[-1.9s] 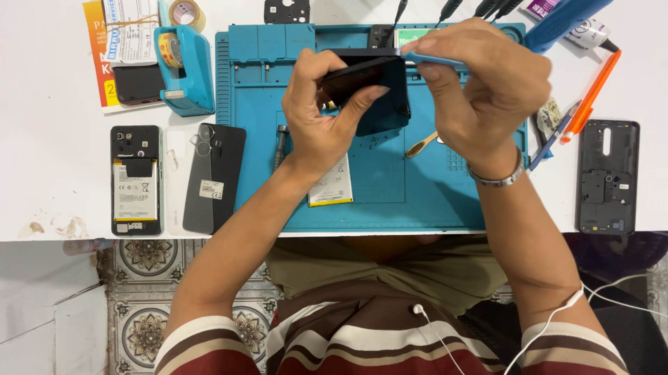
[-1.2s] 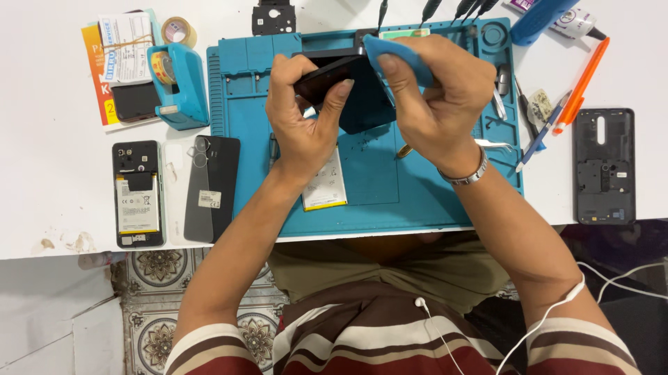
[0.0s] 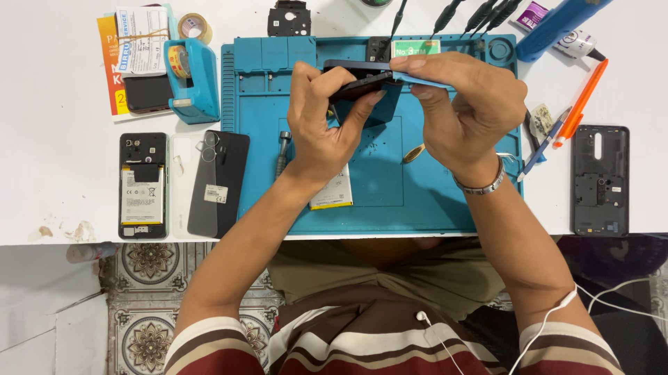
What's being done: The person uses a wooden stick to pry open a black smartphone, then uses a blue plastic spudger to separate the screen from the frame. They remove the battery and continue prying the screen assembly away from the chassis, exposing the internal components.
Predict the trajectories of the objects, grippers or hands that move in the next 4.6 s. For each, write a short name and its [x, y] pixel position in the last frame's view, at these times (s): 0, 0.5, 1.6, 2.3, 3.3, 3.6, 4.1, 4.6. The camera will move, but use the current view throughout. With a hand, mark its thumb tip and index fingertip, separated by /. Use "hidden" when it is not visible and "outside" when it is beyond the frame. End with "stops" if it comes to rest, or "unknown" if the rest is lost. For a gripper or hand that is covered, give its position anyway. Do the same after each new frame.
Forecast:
smartphone screen assembly with circuit board: [365, 91] [363, 92] [325, 85] [331, 37] [277, 69] [268, 54] [266, 38] [295, 29]
black phone midframe: [360, 66] [365, 69] [445, 77] [445, 103] [476, 109] [444, 136] stops
blue plastic pry tool: [421, 80] [410, 78] [455, 31] [455, 33] [390, 108] [392, 104] [396, 108] [396, 108]
grey precision screwdriver: [282, 153] [282, 153] [282, 153] [282, 153] [282, 153] [282, 153] [282, 153] [277, 178]
left hand: [383, 94]/[357, 76] [381, 93]/[358, 78] [303, 41]/[302, 29] outside outside/[289, 0] outside outside outside
right hand: [413, 69]/[415, 62] [405, 64]/[406, 63] [412, 27]/[414, 17] [443, 17]/[449, 24] [369, 115]/[380, 105] [381, 113]/[395, 98] [405, 46]/[414, 57] [297, 182]/[294, 168]

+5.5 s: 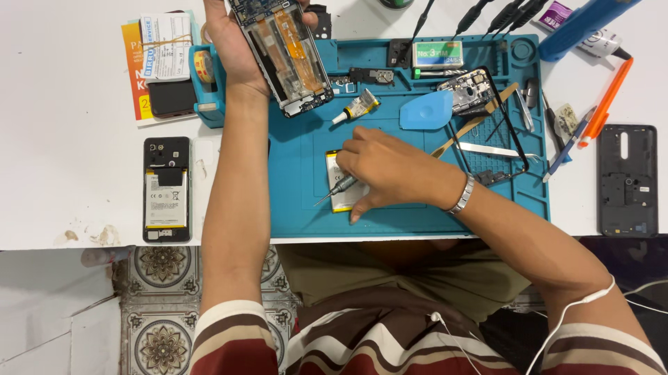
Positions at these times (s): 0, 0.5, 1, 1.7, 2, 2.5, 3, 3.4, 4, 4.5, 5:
smartphone screen assembly with circuit board: [284, 50] [267, 36] [246, 19] [346, 89] [348, 104] [349, 115] [350, 117] [349, 119] [349, 119] [345, 117] [340, 102]
grey precision screwdriver: [345, 183] [336, 167] [341, 137] [425, 58] [430, 77] [418, 99] [412, 100] [413, 99] [417, 98] [416, 94] [414, 70]
white battery with yellow edges: [347, 181] [329, 172] [298, 164] stops
right hand: [360, 225]/[358, 177] [338, 203]/[345, 158] [324, 144]/[356, 133] [413, 70]/[415, 46] [416, 91]/[417, 67] [404, 115]/[406, 95] [398, 117]/[402, 96] [398, 117]/[401, 96] [398, 111]/[403, 98] [391, 106]/[400, 95] [384, 78]/[395, 78]

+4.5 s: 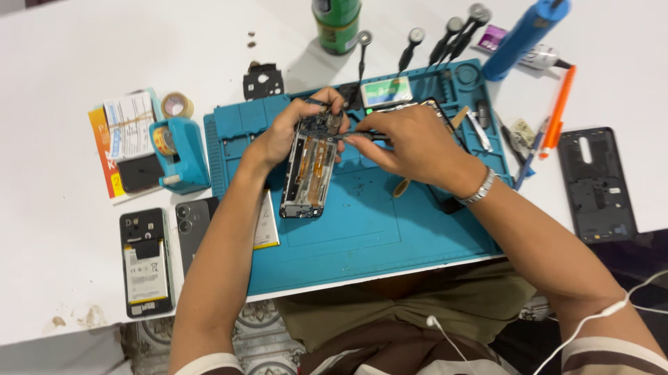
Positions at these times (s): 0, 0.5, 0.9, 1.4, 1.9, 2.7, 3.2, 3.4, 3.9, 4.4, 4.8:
smartphone screen assembly with circuit board: [312, 159] [305, 146] stops
grey precision screwdriver: [367, 135] [361, 107] [339, 88] [345, 105] [352, 112] [352, 115] [365, 112] [382, 131] [356, 97] [336, 117] [334, 119]
left hand: [317, 105]/[333, 115] [310, 83]/[328, 92] [316, 63]/[337, 81] [312, 64]/[329, 84] [316, 74]/[333, 89] [318, 77]/[333, 94] [318, 79]/[335, 94] [318, 79]/[333, 95] [316, 74]/[333, 98] [313, 68]/[340, 97] [314, 69]/[341, 98]
right hand: [352, 145]/[359, 132] [343, 118]/[355, 115] [330, 95]/[353, 95] [335, 120]/[334, 96] [343, 132]/[352, 98] [347, 129]/[355, 90] [353, 128]/[364, 115] [369, 144]/[380, 133] [349, 113]/[351, 98] [329, 125]/[324, 114] [331, 131]/[326, 118]

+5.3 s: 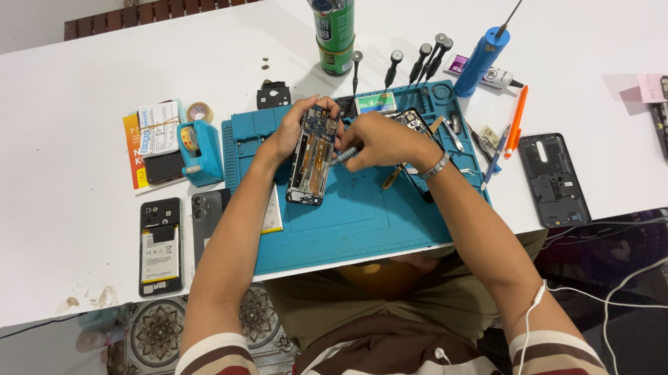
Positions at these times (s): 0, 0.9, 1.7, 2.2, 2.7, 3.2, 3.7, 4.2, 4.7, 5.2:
grey precision screwdriver: [345, 154] [384, 166] [373, 158] [366, 162] [362, 165] [361, 170] [362, 170] [362, 173] [362, 169] [365, 119]
left hand: [314, 94]/[331, 117] [316, 96]/[332, 118] [317, 94]/[334, 118] [317, 94]/[334, 118] [317, 95]/[334, 118] [319, 94]/[336, 118] [318, 95]/[334, 120] [318, 96]/[335, 120] [318, 95]/[335, 119] [304, 94]/[346, 89]
right hand: [351, 164]/[351, 155] [387, 169]/[395, 163] [371, 167]/[362, 158] [371, 170]/[348, 165] [371, 164]/[346, 167] [370, 171]/[345, 177] [360, 177]/[342, 178] [366, 179]/[347, 182] [368, 170]/[351, 172] [353, 123]/[353, 116]

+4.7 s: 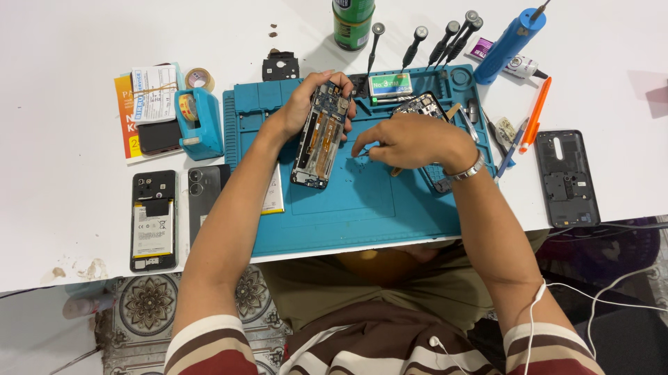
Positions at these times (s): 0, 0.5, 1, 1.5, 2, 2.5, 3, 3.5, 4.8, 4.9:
smartphone screen assembly with circuit board: [320, 135] [314, 129] [311, 128] [314, 129] [300, 122] [300, 124] [309, 132] [310, 132] stops
black phone midframe: [434, 138] [434, 138] [434, 138] [434, 138] [434, 138] [434, 138] [421, 155] [420, 143] stops
blue plastic pry tool: [383, 132] [383, 132] [383, 132] [383, 132] [383, 132] [383, 138] [409, 110] [394, 78] [348, 102] [347, 104]
grey precision screwdriver: [368, 152] [377, 99] [356, 102] [391, 95] [401, 95] hidden hidden hidden [450, 115] [450, 115]
left hand: [329, 69]/[344, 97] [313, 67]/[357, 65] [312, 61]/[352, 82] [317, 63]/[356, 92] [287, 47]/[344, 73] [286, 48]/[344, 74] [312, 66]/[357, 94] [312, 68]/[356, 96] [324, 66]/[361, 79] [324, 69]/[358, 82]
right hand: [375, 154]/[357, 155] [365, 102]/[364, 95] [342, 121]/[341, 94] [376, 99]/[385, 90] [411, 100]/[413, 86] [387, 150]/[389, 122] [407, 120]/[404, 100] [375, 97]/[390, 87] [346, 105]/[341, 88] [341, 104]/[340, 86]

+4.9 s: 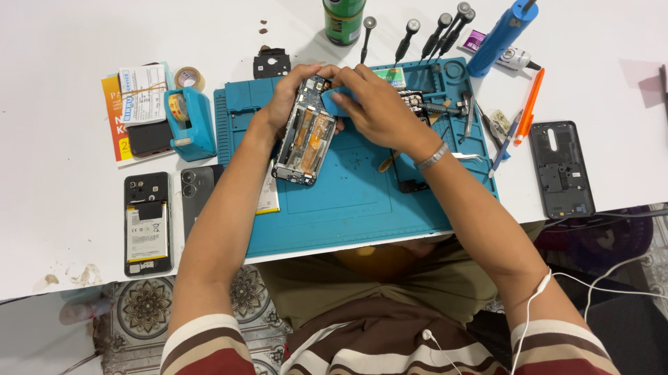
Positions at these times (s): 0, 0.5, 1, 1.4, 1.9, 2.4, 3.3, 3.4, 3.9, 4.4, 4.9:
smartphone screen assembly with circuit board: [307, 130] [307, 130] [309, 131] [311, 135] [307, 138] [309, 133] [316, 130] [317, 126] [312, 97] [312, 87] [316, 78]
blue plastic pry tool: [336, 101] [333, 95] [331, 96] [333, 99] [334, 101] [337, 98] [330, 96] [341, 87] [345, 91] [355, 87] [360, 83]
left hand: [315, 65]/[350, 78] [316, 61]/[350, 80] [321, 50]/[354, 78] [320, 56]/[352, 81] [311, 52]/[348, 83] [304, 79]/[338, 65] [312, 62]/[339, 66] [309, 49]/[339, 47] [267, 44]/[285, 35] [252, 52]/[285, 40] [251, 50]/[285, 48]
right hand: [333, 100]/[331, 82] [325, 94]/[336, 85] [326, 93]/[331, 82] [325, 91]/[331, 85] [320, 95]/[323, 92] [323, 94]/[332, 89] [333, 86]/[343, 93] [331, 87]/[349, 90] [310, 135]/[349, 92] [318, 127]/[358, 85] [322, 120]/[353, 70]

